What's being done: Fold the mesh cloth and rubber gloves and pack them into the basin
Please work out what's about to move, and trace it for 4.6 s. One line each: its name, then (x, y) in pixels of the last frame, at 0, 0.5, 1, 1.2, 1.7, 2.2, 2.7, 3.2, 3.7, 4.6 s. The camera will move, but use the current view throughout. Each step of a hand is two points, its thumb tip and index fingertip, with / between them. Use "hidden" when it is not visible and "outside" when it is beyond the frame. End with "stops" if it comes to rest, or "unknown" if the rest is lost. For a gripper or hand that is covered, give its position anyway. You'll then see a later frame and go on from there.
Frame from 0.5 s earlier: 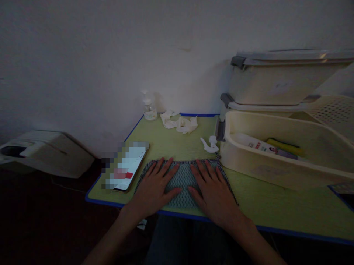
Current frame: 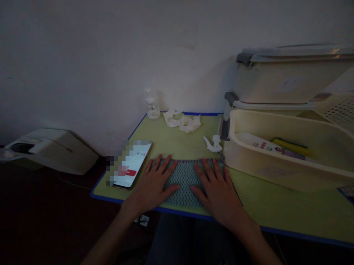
left hand: (178, 186)/(177, 162) (152, 162)/(159, 154) (151, 164)/(153, 166) (151, 164)/(155, 167) (155, 159)/(156, 164) (156, 160)/(157, 163) (160, 168)/(164, 166) (169, 176)/(167, 161) (171, 177)/(168, 160) (172, 184)/(169, 164)
right hand: (191, 185)/(194, 165) (216, 178)/(209, 170) (228, 177)/(221, 172) (228, 178)/(220, 177) (233, 178)/(224, 174) (234, 181)/(224, 172) (236, 184)/(223, 177) (185, 181)/(175, 161) (179, 184)/(183, 164) (199, 194)/(202, 170)

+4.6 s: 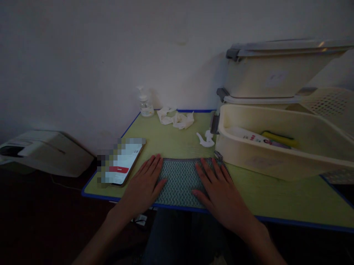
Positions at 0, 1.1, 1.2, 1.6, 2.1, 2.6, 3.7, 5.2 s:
teal mesh cloth: (183, 182) (187, 186) (187, 186) (172, 177) (177, 157) (182, 158) (179, 160) (178, 164)
left hand: (166, 179)/(163, 159) (161, 204)/(164, 175) (161, 204)/(163, 176) (159, 204)/(152, 175) (188, 172)/(171, 156) (169, 173)/(166, 156) (154, 153)/(161, 150) (161, 157)/(167, 158)
right hand: (192, 187)/(195, 165) (243, 216)/(222, 206) (246, 212)/(223, 205) (209, 178)/(203, 174) (197, 149)/(188, 148) (183, 163)/(173, 159) (178, 173)/(169, 169) (177, 163)/(172, 164)

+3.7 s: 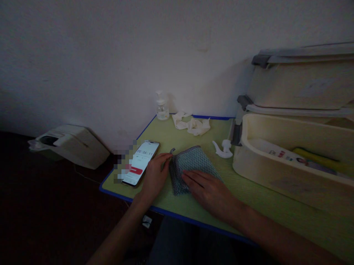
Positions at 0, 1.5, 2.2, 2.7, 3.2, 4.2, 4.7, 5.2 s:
left hand: (168, 159)/(174, 155) (174, 163)/(180, 164) (176, 178)/(181, 173) (174, 176)/(180, 166) (166, 169)/(173, 161) (173, 177)/(174, 170) (173, 179)/(178, 165) (178, 191)/(174, 160)
right hand: (192, 183)/(183, 177) (191, 172)/(185, 172) (188, 173)/(180, 167) (185, 176)/(176, 172) (182, 187)/(175, 173) (184, 180)/(174, 173) (179, 182)/(172, 167) (176, 190)/(172, 169)

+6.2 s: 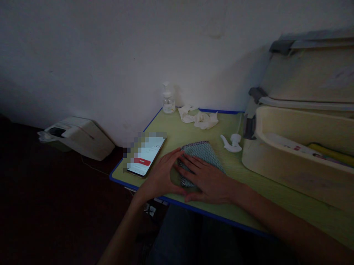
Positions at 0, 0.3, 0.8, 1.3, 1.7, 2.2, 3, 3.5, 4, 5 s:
left hand: (188, 193)/(184, 152) (186, 189)/(184, 152) (186, 189)/(183, 151) (184, 186)/(177, 146) (184, 186)/(178, 146) (192, 181)/(188, 155) (200, 175)/(196, 153) (201, 176)/(196, 155) (201, 178)/(197, 155) (200, 187)/(206, 165)
right hand: (182, 202)/(176, 165) (185, 187)/(179, 170) (187, 183)/(179, 175) (189, 177)/(180, 166) (189, 176)/(180, 168) (187, 180)/(177, 176) (197, 162)/(191, 150) (196, 159)/(196, 145) (207, 183)/(203, 156) (221, 171)/(205, 166)

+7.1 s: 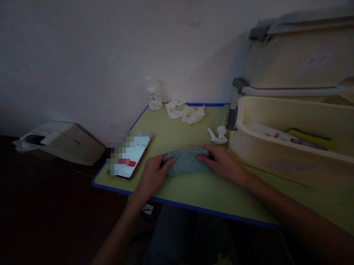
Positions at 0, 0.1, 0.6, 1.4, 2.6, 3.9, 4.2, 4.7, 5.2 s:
left hand: (173, 158)/(167, 167) (172, 157)/(167, 165) (171, 157)/(171, 153) (170, 156)/(164, 168) (171, 159)/(181, 153) (186, 179)/(183, 155) (186, 178)/(183, 155) (181, 175)/(182, 155) (168, 161)/(170, 166)
right hand: (197, 156)/(202, 160) (197, 155)/(201, 157) (201, 155)/(198, 153) (200, 155)/(203, 157) (198, 152)/(196, 155) (191, 176)/(186, 154) (195, 171)/(185, 155) (207, 159)/(193, 154) (196, 152)/(200, 157)

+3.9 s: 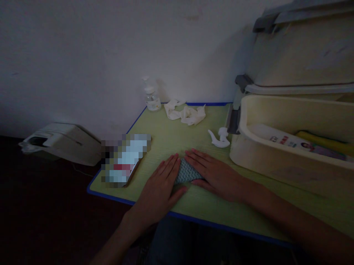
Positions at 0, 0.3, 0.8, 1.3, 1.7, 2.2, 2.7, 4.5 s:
teal mesh cloth: (186, 172) (185, 170) (184, 169) (180, 167) (179, 166) (175, 161) (195, 158) (183, 160)
left hand: (185, 185)/(182, 159) (185, 185)/(181, 159) (179, 181)/(180, 159) (165, 167)/(167, 173) (163, 168)/(162, 172) (156, 163)/(160, 166) (179, 165)/(181, 168) (175, 169)/(171, 168)
right hand: (190, 182)/(185, 158) (194, 176)/(184, 160) (207, 164)/(192, 159) (195, 158)/(200, 163) (195, 157)/(201, 162) (204, 178)/(194, 168) (192, 170)/(192, 180) (207, 151)/(207, 162)

